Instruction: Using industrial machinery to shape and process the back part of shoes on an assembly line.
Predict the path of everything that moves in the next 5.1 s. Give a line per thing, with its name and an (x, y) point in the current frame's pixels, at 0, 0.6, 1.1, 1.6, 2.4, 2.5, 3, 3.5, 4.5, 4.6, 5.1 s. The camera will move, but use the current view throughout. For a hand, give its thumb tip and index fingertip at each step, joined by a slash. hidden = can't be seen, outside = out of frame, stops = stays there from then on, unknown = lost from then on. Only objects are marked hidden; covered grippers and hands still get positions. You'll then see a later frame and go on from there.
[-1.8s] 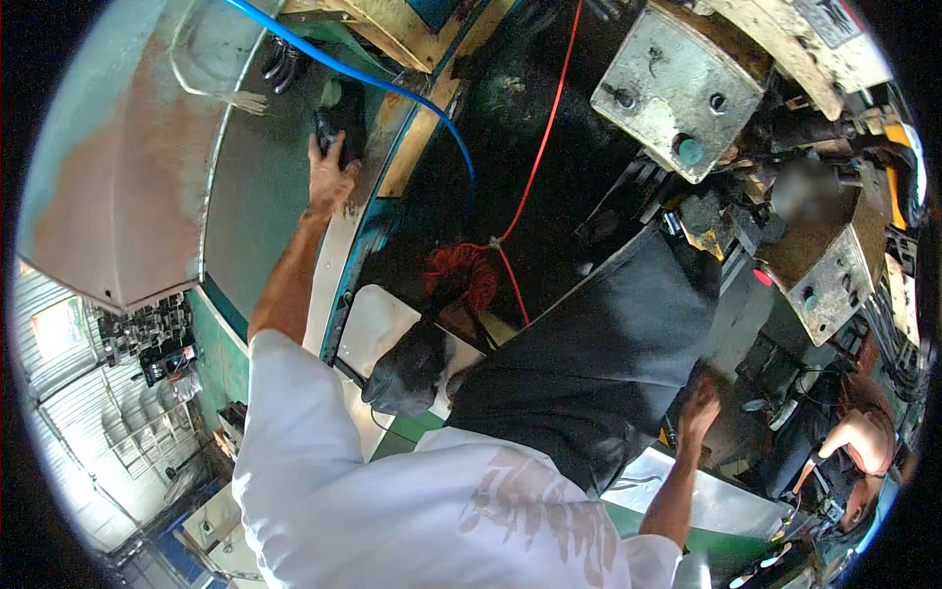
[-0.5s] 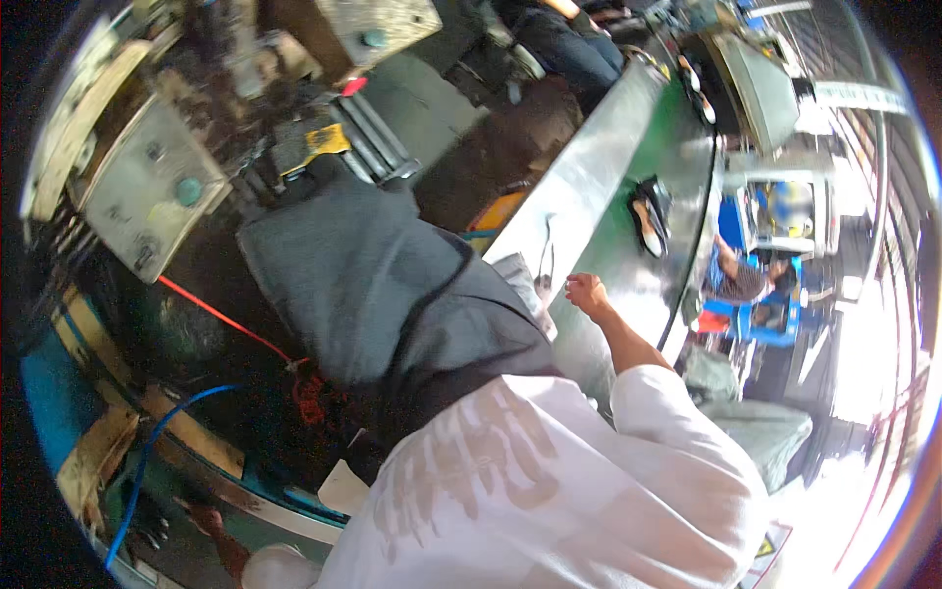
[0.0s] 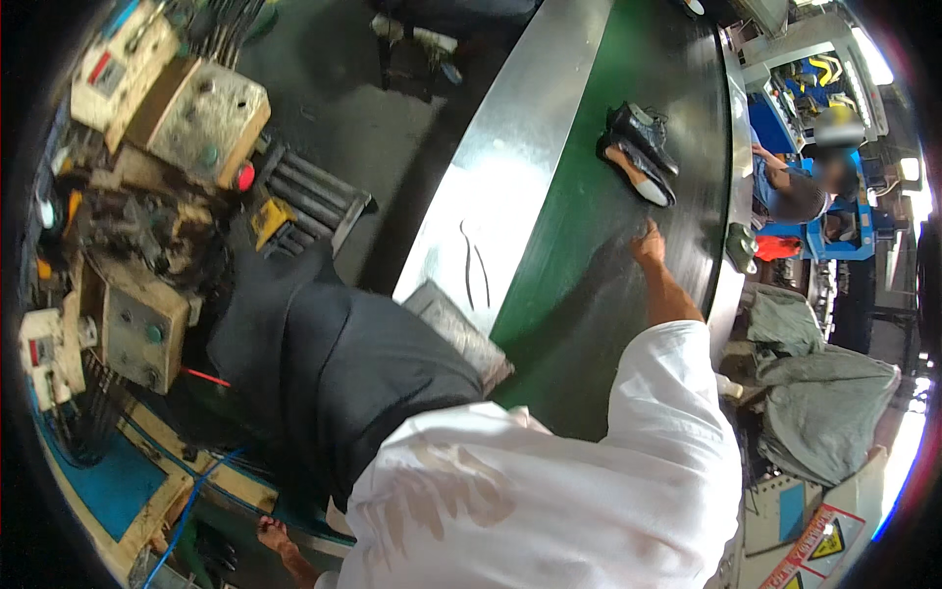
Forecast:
black shoe with tan-white insole: (636, 171) (626, 175) (542, 220) (263, 347) (254, 326) (245, 313) (104, 242) (69, 247) (57, 222) (49, 221) (40, 222)
black shoe with tan-white insole: hidden hidden hidden hidden (110, 246) (110, 246) (85, 249) (161, 403) (213, 413) (191, 412) (179, 393)
left hand: (268, 518)/(269, 510) (204, 432)/(209, 433) (326, 224)/(333, 207) (207, 311)/(207, 303) (222, 300)/(225, 296) (206, 288)/(213, 281) (73, 240)/(84, 228) (154, 439)/(164, 371) (225, 437)/(233, 405) (199, 427)/(211, 393) (194, 407)/(204, 373)
right hand: (632, 238)/(648, 218) (617, 191)/(643, 169) (534, 235)/(559, 219) (304, 353)/(296, 288) (336, 354)/(279, 339) (330, 343)/(278, 324) (180, 270)/(128, 246) (123, 271)/(79, 268) (80, 243)/(64, 233) (67, 230)/(52, 220) unknown

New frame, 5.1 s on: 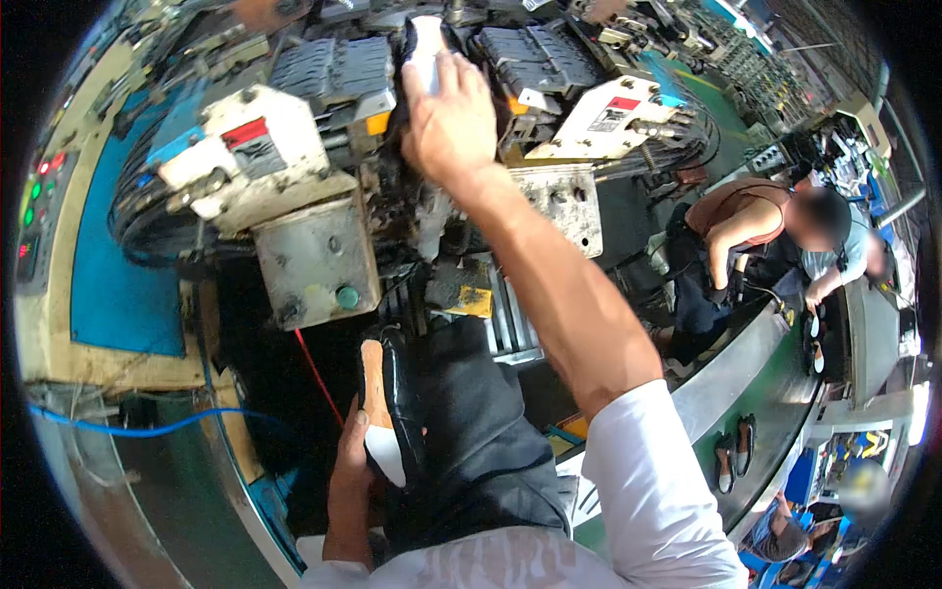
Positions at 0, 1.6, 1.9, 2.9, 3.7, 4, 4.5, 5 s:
black shoe with tan-white insole: (428, 71) hidden (444, 107) (444, 107) (444, 107) (436, 146) (449, 213) (255, 476)
black shoe with tan-white insole: (387, 408) (158, 429) (158, 429) (158, 429) (158, 429) (158, 429) hidden hidden
left hand: (363, 412)/(382, 386) (186, 435)/(191, 420) (200, 474)/(199, 461) (419, 390)/(403, 363) (372, 183)/(376, 179) (404, 125)/(414, 144) (426, 184)/(433, 185) (256, 463)/(228, 450)
right hand: (416, 110)/(414, 62) (555, 420)/(555, 414) (489, 369)/(493, 354) (462, 371)/(470, 346) (462, 370)/(470, 347) (468, 365)/(477, 345) (468, 359)/(474, 345) (474, 360)/(479, 340)

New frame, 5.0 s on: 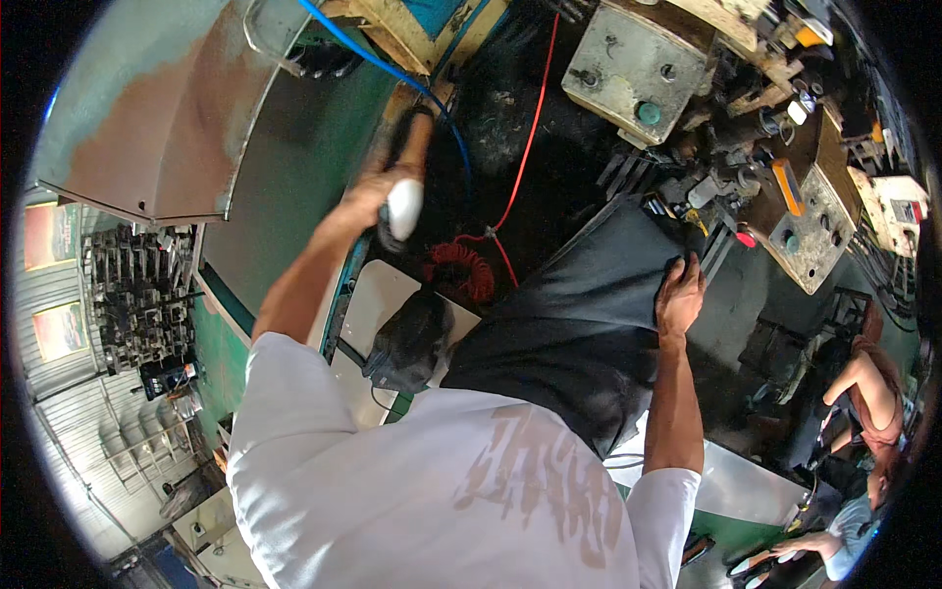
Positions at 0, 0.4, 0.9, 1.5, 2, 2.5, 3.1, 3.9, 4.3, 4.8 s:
black shoe with tan-white insole: (405, 174) (310, 141) (306, 105) hidden hidden hidden hidden hidden hidden hidden
left hand: (413, 167)/(387, 142) (325, 167)/(320, 133) (344, 145)/(331, 128) (387, 160)/(389, 166) (638, 421)/(644, 419) (615, 415)/(620, 410) (614, 416)/(620, 411) (615, 411)/(621, 403) (613, 418)/(619, 411) (614, 421)/(620, 414)
right hand: (679, 259)/(691, 250) (679, 260)/(693, 252) (663, 255)/(677, 250) (646, 250)/(668, 239) (652, 447)/(664, 445) (536, 461)/(543, 493) (531, 456)/(538, 492) unknown

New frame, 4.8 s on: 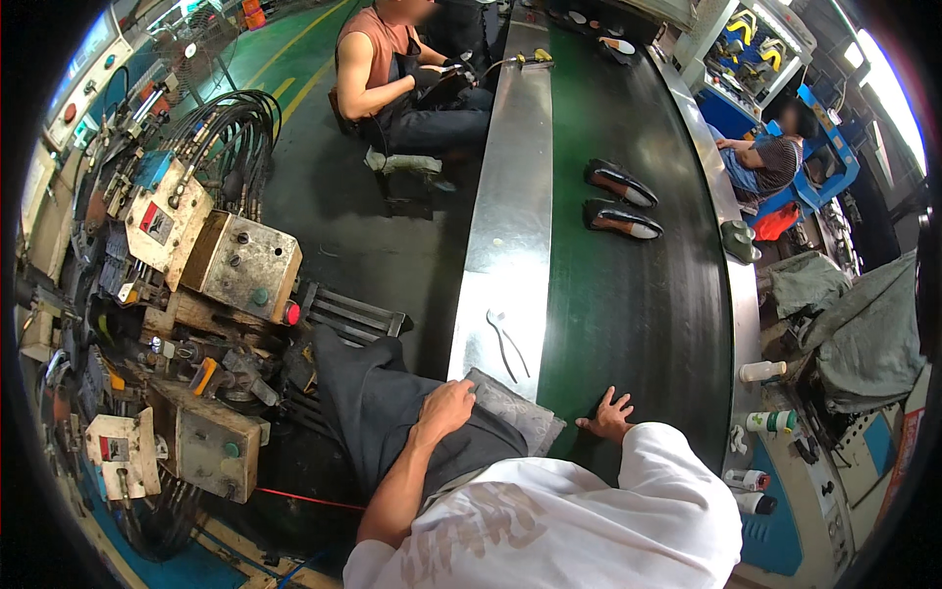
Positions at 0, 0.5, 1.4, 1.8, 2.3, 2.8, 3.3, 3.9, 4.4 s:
black shoe with tan-white insole: (623, 221) (623, 221) (623, 221) (623, 221) (621, 226) (619, 249) (496, 317) (284, 440) (322, 452)
left hand: (472, 396)/(469, 387) (470, 394)/(468, 384) (469, 394)/(468, 383) (469, 398)/(467, 387) (473, 398)/(471, 392) (476, 388)/(475, 382) (419, 327)/(415, 308) (289, 435)/(256, 413) (371, 470)/(308, 428)
right hand: (574, 423)/(614, 388) (573, 424)/(613, 391) (569, 425)/(610, 393) (578, 392)/(606, 372) (626, 245)/(631, 219) (607, 259)/(630, 232) (504, 325)/(510, 307) (367, 438)/(335, 376) (402, 425)/(351, 379)

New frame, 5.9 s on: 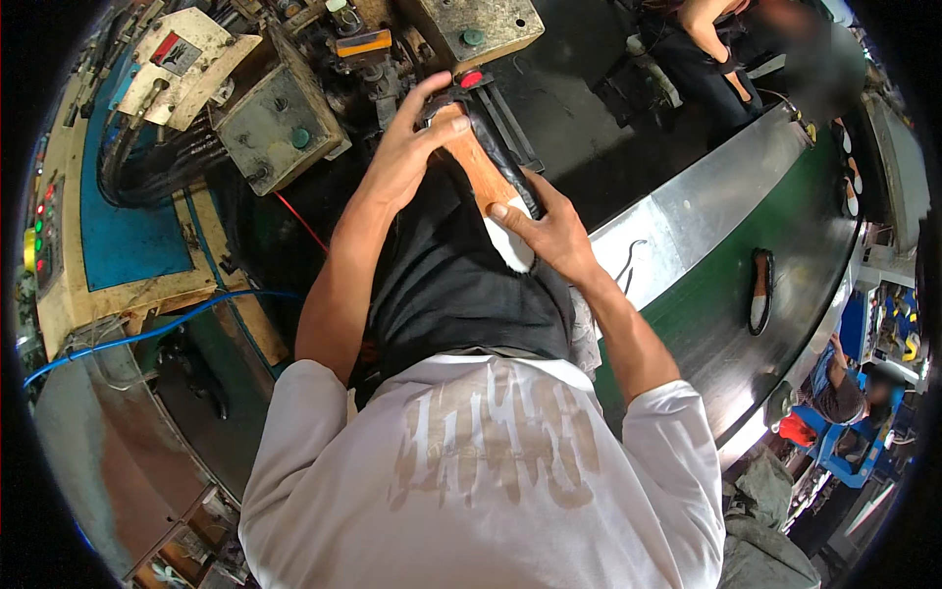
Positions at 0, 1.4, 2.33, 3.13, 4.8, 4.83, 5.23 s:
black shoe with tan-white insole: (484, 177) outside (339, 16) outside outside stops
left hand: (462, 124)/(457, 88) (416, 137)/(413, 134) (173, 125)/(173, 118) (161, 146)/(167, 133) stops
right hand: (489, 227)/(517, 166) (377, 43)/outside (341, 59)/(323, 11) outside (417, 166)/(420, 148) stops

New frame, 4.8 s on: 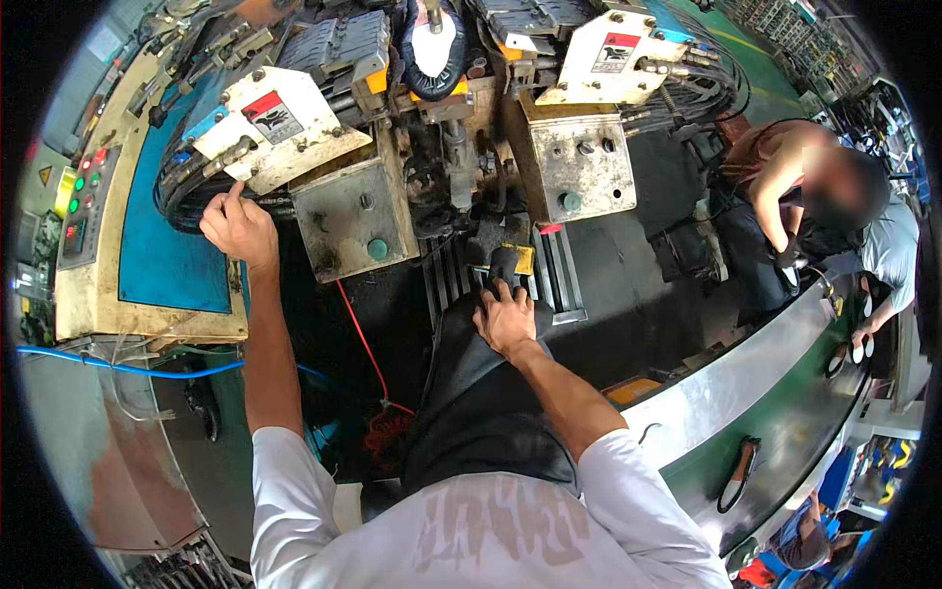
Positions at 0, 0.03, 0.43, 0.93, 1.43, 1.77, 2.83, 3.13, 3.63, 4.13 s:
black shoe with tan-white insole: (433, 47) (433, 47) (433, 47) (433, 47) (433, 47) (433, 47) (433, 47) (461, 146) (418, 247) (257, 416)
left hand: (238, 199)/(241, 183) (238, 198)/(241, 182) (241, 198)/(244, 183) (239, 197)/(243, 180) (239, 196)/(241, 178) (243, 193)/(244, 177) (385, 143)/(396, 140) (442, 111)/(463, 125) (403, 268)/(378, 202) (275, 420)/(239, 414)
right hand: (480, 313)/(486, 293) (480, 313)/(487, 293) (483, 313)/(490, 292) (482, 314)/(489, 295) (482, 313)/(489, 294) (485, 314)/(491, 292) (503, 316)/(511, 290) (508, 313)/(517, 289) (509, 315)/(515, 292) (524, 312)/(528, 290)

